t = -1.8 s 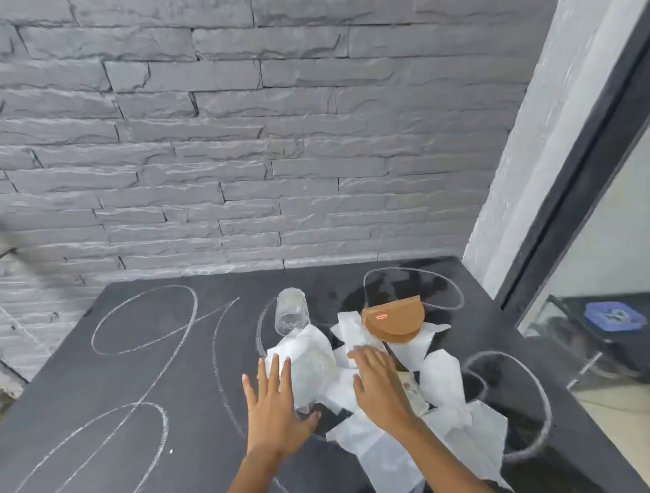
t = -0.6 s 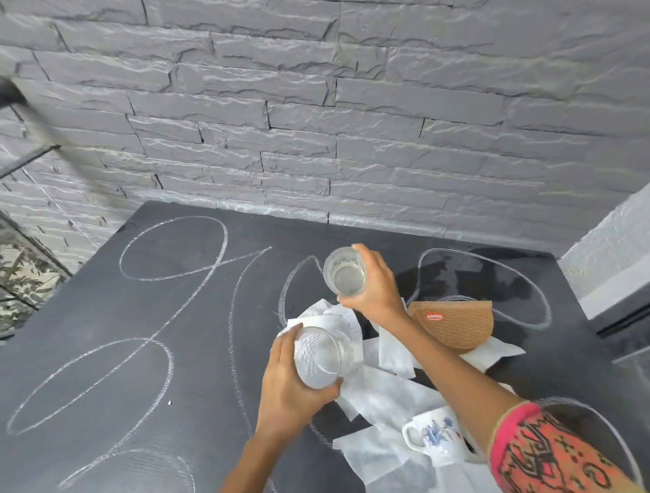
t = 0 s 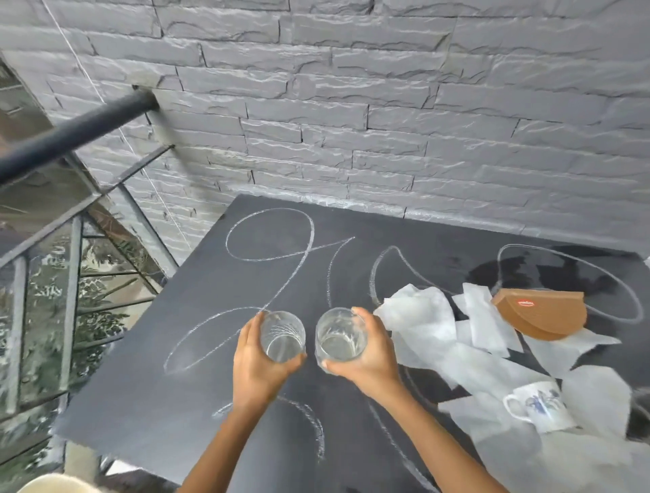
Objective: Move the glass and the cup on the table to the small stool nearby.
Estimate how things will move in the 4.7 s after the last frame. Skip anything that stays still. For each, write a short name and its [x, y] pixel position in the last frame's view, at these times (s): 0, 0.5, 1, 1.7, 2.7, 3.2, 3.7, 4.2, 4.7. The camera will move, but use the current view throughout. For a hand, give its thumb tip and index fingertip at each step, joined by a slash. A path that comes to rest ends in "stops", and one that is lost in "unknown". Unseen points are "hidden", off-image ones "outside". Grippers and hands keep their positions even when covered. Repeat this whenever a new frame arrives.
clear drinking glass: [340, 336] [173, 392] outside outside hidden hidden hidden hidden hidden
clear patterned drinking glass: [281, 337] [98, 426] outside outside outside hidden hidden hidden hidden
brown tissue holder: [541, 312] [541, 312] [541, 312] [541, 312] [541, 312] [541, 312] [541, 312] [535, 310] [491, 273]
left hand: [310, 358]/[265, 312] [143, 439]/[89, 402] outside outside outside [330, 258]/[264, 168] [576, 290]/[538, 233] [529, 340]/[521, 293] [477, 292]/[461, 273]
right hand: [319, 365]/[345, 310] [175, 426]/[203, 353] outside outside outside/[55, 489] [352, 256]/[412, 177] [584, 293]/[614, 248] [552, 334]/[539, 282] [493, 296]/[499, 261]

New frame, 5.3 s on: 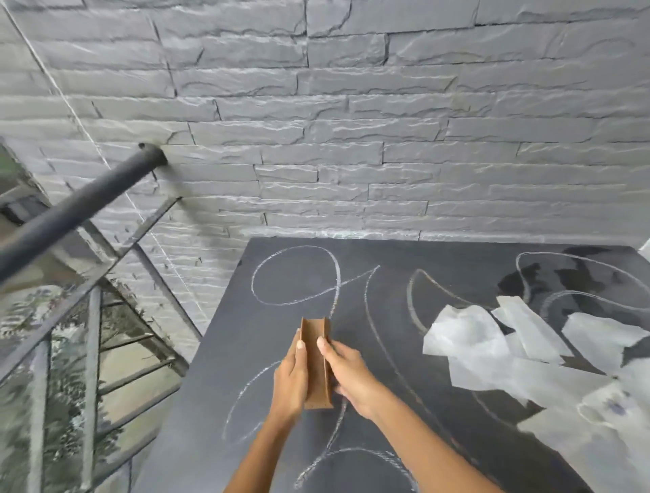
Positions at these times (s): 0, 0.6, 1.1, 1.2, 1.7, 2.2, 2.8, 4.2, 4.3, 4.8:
brown tissue holder: [316, 362] [295, 392] [293, 383] stops
white cup with blue flowers: [607, 407] [607, 407] [607, 407] [607, 407] [613, 404] [597, 398] [494, 419] outside outside outside
left hand: [301, 341]/[313, 332] [279, 369]/[287, 359] [370, 325]/[354, 302] [422, 327]/[406, 303] [593, 394]/[564, 365] [596, 413]/[571, 390] [487, 439]/[501, 427] outside outside outside
right hand: [315, 341]/[305, 345] [295, 370]/[287, 374] [378, 332]/[370, 332] [433, 325]/[426, 322] [613, 401]/[617, 378] [597, 401]/[608, 376] [499, 452]/[495, 400] outside outside outside

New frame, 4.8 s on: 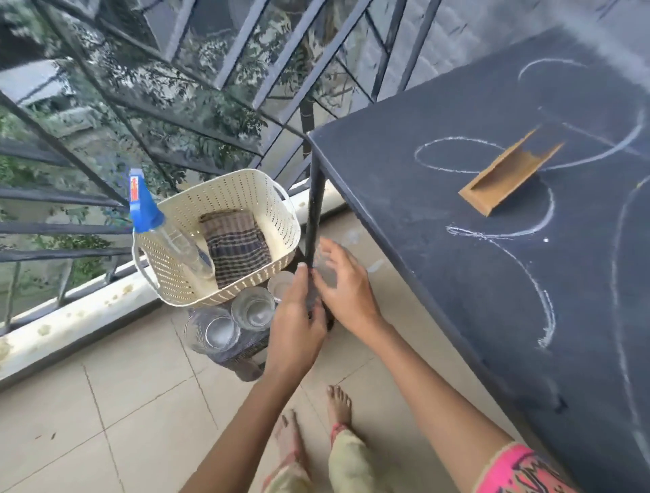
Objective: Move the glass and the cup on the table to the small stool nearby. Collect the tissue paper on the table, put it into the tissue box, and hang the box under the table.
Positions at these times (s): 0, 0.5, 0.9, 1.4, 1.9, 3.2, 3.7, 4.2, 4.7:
left hand: [317, 302]/[308, 264] outside outside outside outside outside outside outside outside
right hand: [312, 272]/[317, 238] outside outside outside outside outside outside outside outside

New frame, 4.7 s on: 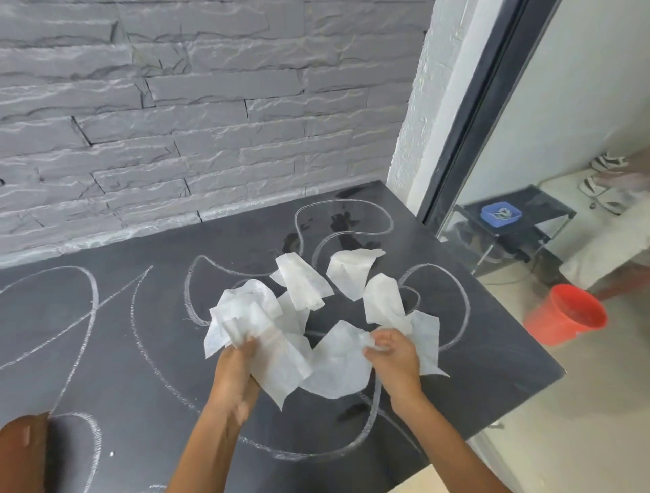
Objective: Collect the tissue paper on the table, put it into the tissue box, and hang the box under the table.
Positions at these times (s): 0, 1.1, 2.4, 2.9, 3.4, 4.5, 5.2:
bunch of white tissues: [270, 351] [318, 323] [314, 328] [302, 326] [302, 330] [320, 331] [287, 336]
white tissue sheet: [384, 303] [381, 301] [387, 317] hidden hidden hidden hidden
white tissue sheet: [425, 344] [425, 344] [425, 344] [425, 344] [383, 317] [377, 317] hidden
left hand: [259, 337]/[272, 327] [316, 301]/[328, 297] [312, 300]/[325, 299] [290, 300]/[311, 299] [289, 302]/[299, 299] [292, 283]/[323, 286] [271, 301]/[277, 293]
right hand: [364, 348]/[367, 335] [395, 306]/[388, 303] [368, 261]/[357, 260] [313, 307]/[309, 303] [399, 310]/[414, 311] [293, 283]/[288, 299] [349, 288]/[354, 286]

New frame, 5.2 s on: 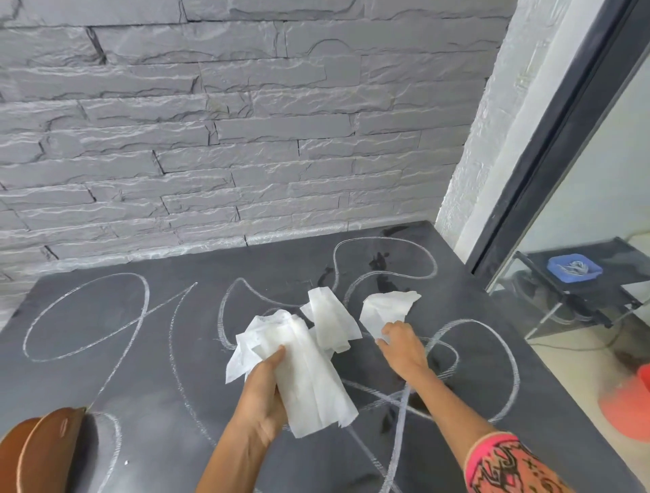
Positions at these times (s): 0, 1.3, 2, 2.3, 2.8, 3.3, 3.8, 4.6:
bunch of white tissues: [305, 378] [328, 367] [274, 369] [274, 364] [273, 361] [275, 360] [259, 351] [211, 392]
white tissue sheet: [387, 312] [398, 351] hidden hidden hidden hidden hidden hidden
white tissue sheet: [331, 318] hidden [326, 318] [326, 319] [326, 319] [353, 269] [260, 338] hidden
left hand: [289, 343]/[296, 336] [298, 331]/[320, 333] [251, 339]/[268, 341] [249, 336]/[265, 338] [251, 331]/[266, 335] [252, 328]/[268, 331] [233, 321]/[261, 347] [190, 366]/[206, 362]
right hand: [377, 335]/[384, 334] [333, 321]/[333, 334] [356, 324]/[360, 333] [346, 329]/[350, 329] [353, 326]/[350, 331] [348, 266]/[355, 274] [231, 403]/[237, 402] [324, 366]/[331, 363]

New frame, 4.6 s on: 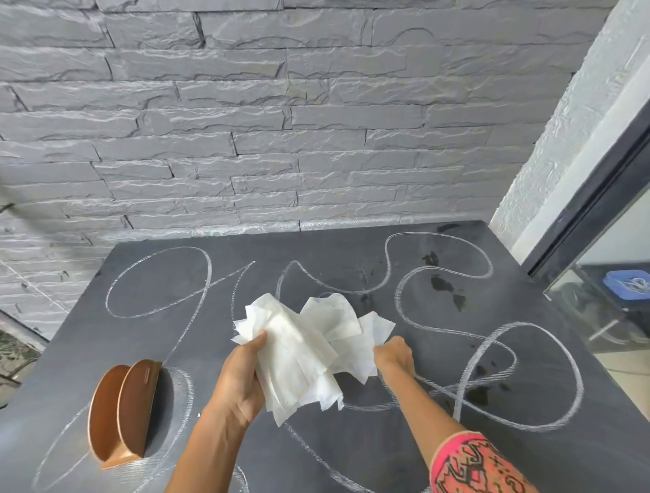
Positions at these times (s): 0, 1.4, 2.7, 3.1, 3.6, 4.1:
bunch of white tissues: [290, 358] [300, 333] [288, 342] [307, 347] [323, 354] [340, 355]
white tissue sheet: [366, 344] [357, 317] [373, 299] [325, 354] hidden hidden
left hand: [272, 332]/[286, 331] [271, 285]/[300, 303] [269, 313]/[284, 316] [296, 301]/[313, 309] [315, 307]/[326, 311] [302, 326]/[302, 307]
right hand: [380, 351]/[385, 349] [276, 323]/[264, 288] [356, 250]/[354, 256] [292, 279]/[286, 301] [338, 331]/[328, 310] [360, 317]/[372, 310]

